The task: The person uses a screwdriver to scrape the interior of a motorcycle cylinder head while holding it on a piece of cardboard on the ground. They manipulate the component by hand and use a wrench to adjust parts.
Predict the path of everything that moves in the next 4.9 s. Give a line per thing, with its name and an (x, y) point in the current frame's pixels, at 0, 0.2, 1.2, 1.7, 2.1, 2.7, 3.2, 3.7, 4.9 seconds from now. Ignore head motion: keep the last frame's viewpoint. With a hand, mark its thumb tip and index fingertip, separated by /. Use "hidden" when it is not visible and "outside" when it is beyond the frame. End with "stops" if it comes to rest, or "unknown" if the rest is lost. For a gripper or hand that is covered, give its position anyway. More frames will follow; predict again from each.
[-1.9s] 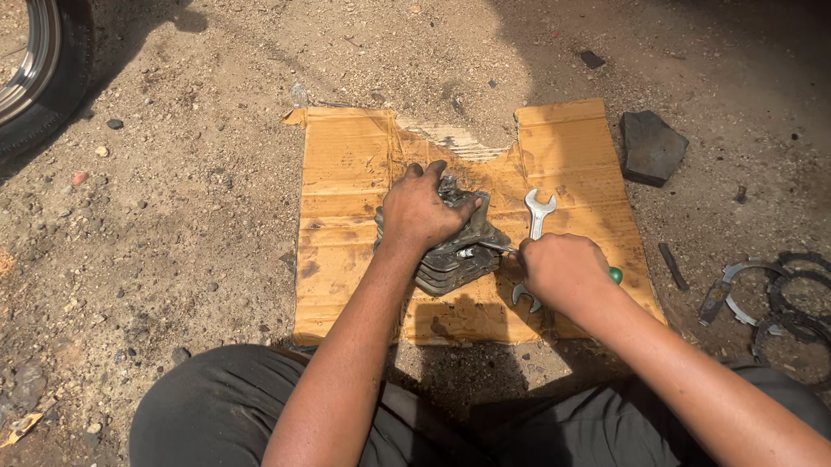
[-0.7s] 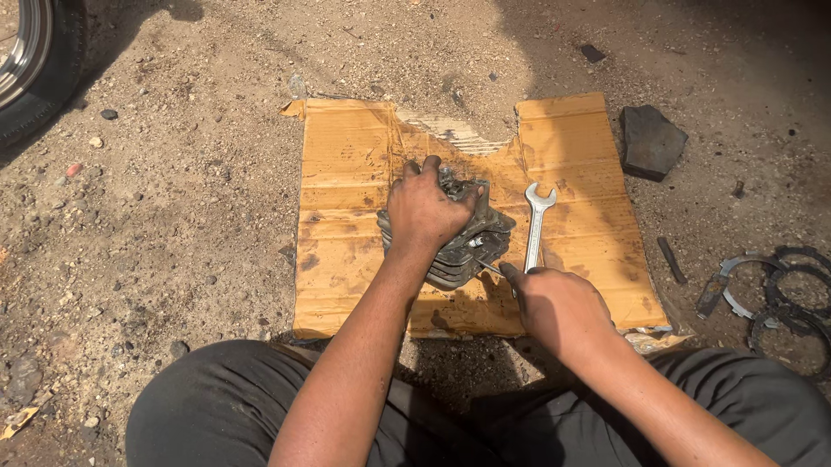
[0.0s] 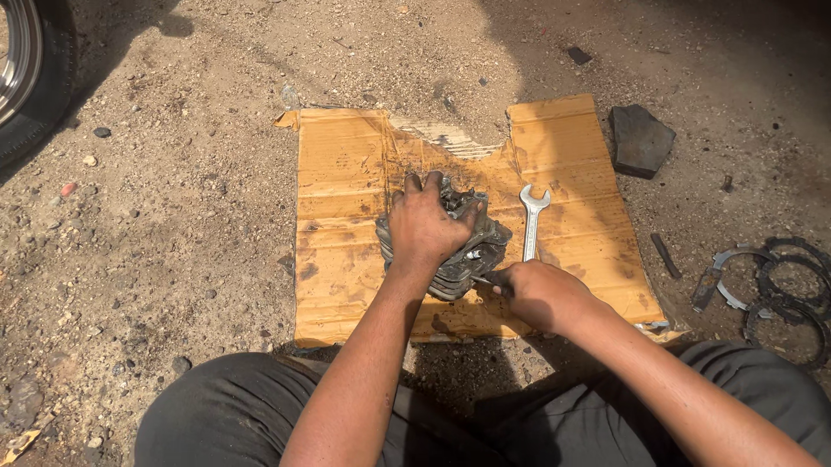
green-handled screwdriver: (526, 296) (520, 295) (506, 322) (522, 319) (525, 309) (524, 293) (526, 295) (536, 298) (518, 309)
left hand: (477, 208)/(436, 175) (479, 215)/(437, 177) (488, 215)/(444, 178) (488, 220)/(444, 183) (474, 203)/(435, 180) (476, 212)/(438, 179) (478, 212)/(440, 178) (477, 230)/(442, 182) (470, 247)/(439, 203)
right hand: (500, 293)/(506, 298) (508, 300)/(512, 306) (500, 319)/(490, 309) (505, 304)/(501, 290) (520, 317)/(511, 289) (527, 293)/(510, 266) (527, 298)/(505, 270) (525, 293)/(515, 289) (509, 308)/(504, 301)

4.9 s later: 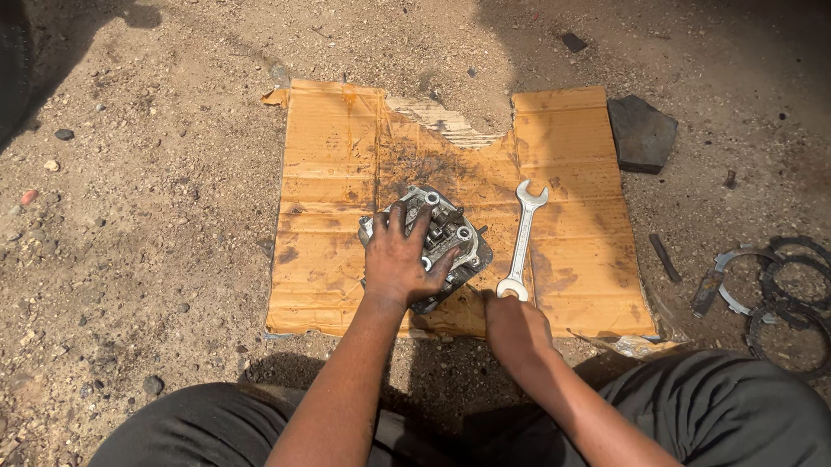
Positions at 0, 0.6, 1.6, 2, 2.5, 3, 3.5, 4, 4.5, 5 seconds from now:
grey finned cylinder head: (428, 245) (428, 245) (433, 217) (431, 221) (433, 220) (433, 221) (434, 222) (427, 217) stops
green-handled screwdriver: (506, 315) (502, 316) (537, 283) (515, 289) (515, 298) (508, 301) (492, 313) (487, 308) (489, 310) (555, 251)
left hand: (456, 254)/(423, 207) (459, 246)/(421, 201) (453, 223)/(423, 178) (453, 228)/(421, 180) (455, 227)/(423, 180) (456, 228)/(423, 180) (459, 228)/(425, 182) (453, 224)/(416, 179) (453, 219)/(421, 169) (452, 222)/(418, 176)
right hand: (497, 314)/(493, 306) (504, 311)/(503, 314) (513, 294)/(511, 255) (501, 297)/(498, 276) (497, 304)/(490, 292) (488, 299)/(483, 275) (474, 302)/(475, 279) (493, 312)/(477, 282) (479, 302)/(470, 283) (532, 249)/(540, 226)

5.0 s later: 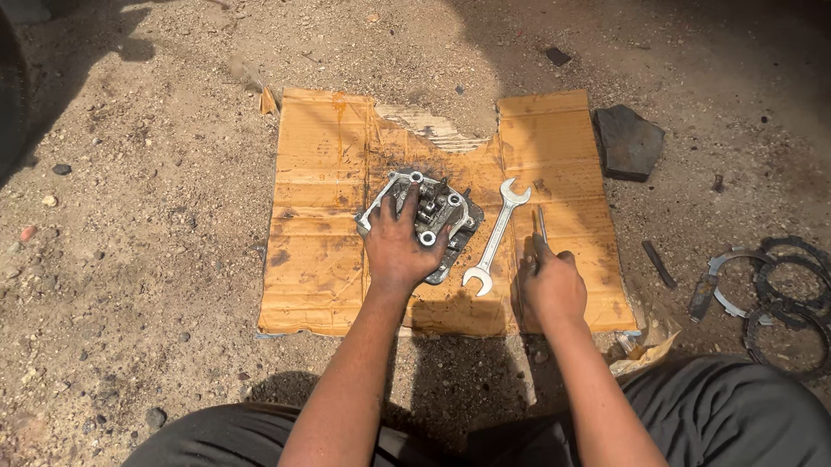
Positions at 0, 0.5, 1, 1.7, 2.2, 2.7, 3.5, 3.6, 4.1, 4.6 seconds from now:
grey finned cylinder head: (423, 223) (421, 229) (429, 228) (444, 186) (447, 176) (454, 186) (442, 217) (443, 215) (449, 215) (447, 205)
green-handled screwdriver: (545, 254) (572, 258) stops
silver open-ended wrench: (497, 237) (507, 240) (527, 229) stops
left hand: (447, 231)/(412, 187) (445, 239)/(406, 175) (384, 201)/(345, 207) (361, 159)/(381, 168) (354, 164)/(373, 168) (379, 172)/(382, 185) (389, 198)/(370, 205) (385, 206)/(360, 204) (380, 193)/(365, 216) (367, 167)/(362, 205)
right hand: (526, 258)/(533, 235) (487, 295)/(511, 237) (478, 213)/(485, 201) (511, 183)/(489, 176) (502, 182)/(510, 156) (491, 186)/(495, 181) (493, 198)/(487, 211) (496, 206)/(493, 220) (511, 197)/(494, 213) (530, 179)/(506, 195)

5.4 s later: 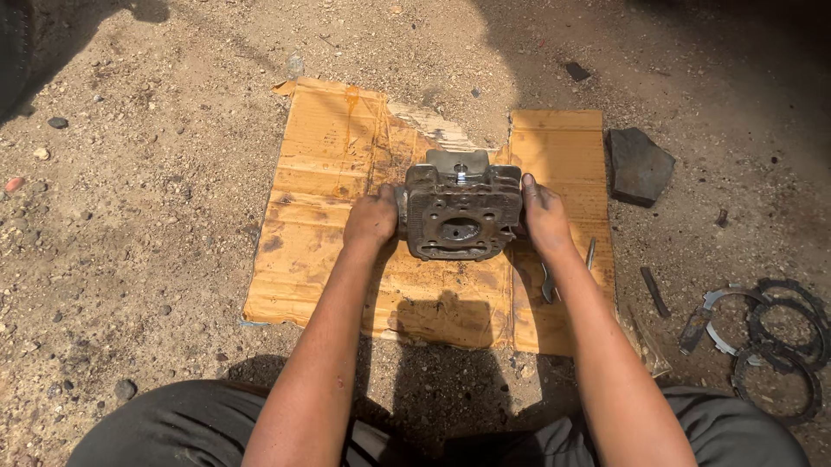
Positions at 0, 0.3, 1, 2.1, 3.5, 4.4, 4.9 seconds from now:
grey finned cylinder head: (462, 208) (463, 187) (477, 168) (441, 190) (439, 204) (440, 204) (447, 204)
green-handled screwdriver: (587, 272) (587, 272) (587, 272) (587, 272) (587, 272) (587, 272) (598, 292)
silver open-ended wrench: (539, 246) (539, 246) (558, 237) (626, 199) (538, 228) (515, 234) (558, 231)
left hand: (390, 181)/(380, 202) (421, 159)/(410, 143) (461, 151)/(422, 117) (430, 210)/(360, 170) (424, 128)/(416, 133) (425, 127)/(419, 131) (431, 132)/(427, 130)
right hand: (525, 177)/(521, 198) (540, 226)/(565, 235) (532, 274)/(554, 269) (584, 224)/(601, 229) (509, 239)/(514, 248) (501, 251)/(504, 254) (572, 282)/(594, 279)

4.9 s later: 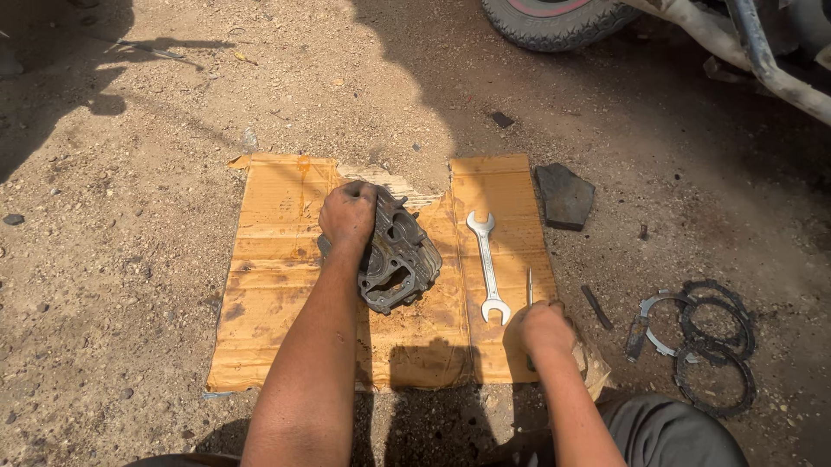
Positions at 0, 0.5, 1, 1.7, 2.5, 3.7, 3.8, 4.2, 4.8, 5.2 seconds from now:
grey finned cylinder head: (393, 253) (385, 259) (389, 260) (385, 262) (385, 264) (391, 270) stops
green-handled screwdriver: (531, 320) (475, 296) (445, 324) (498, 259) (461, 291) (453, 288) (471, 267) (462, 294) (456, 291) (448, 287)
left hand: (368, 189)/(366, 187) (379, 193)/(373, 194) (378, 195)/(372, 199) (377, 197)/(373, 204) (379, 197)/(375, 201) (382, 204)/(380, 202) stops
right hand: (523, 311)/(544, 304) (482, 313)/(453, 279) (445, 344)/(443, 311) (498, 266)/(495, 247) (454, 303)/(449, 284) (454, 276)/(446, 258) (470, 253)/(463, 231) (461, 299)/(454, 280) (459, 297)/(450, 279) (456, 302)/(445, 276)

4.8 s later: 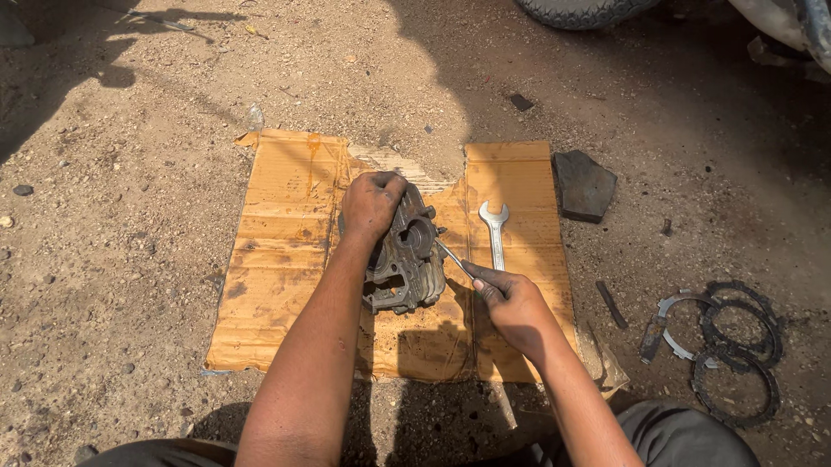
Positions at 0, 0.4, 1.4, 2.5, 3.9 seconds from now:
green-handled screwdriver: (474, 279) (468, 277) (449, 266) (450, 236) (487, 203)
right hand: (474, 283)/(465, 263) (470, 287)/(460, 259) (443, 281)/(444, 256) (470, 266)/(446, 230) (479, 210)/(484, 197)

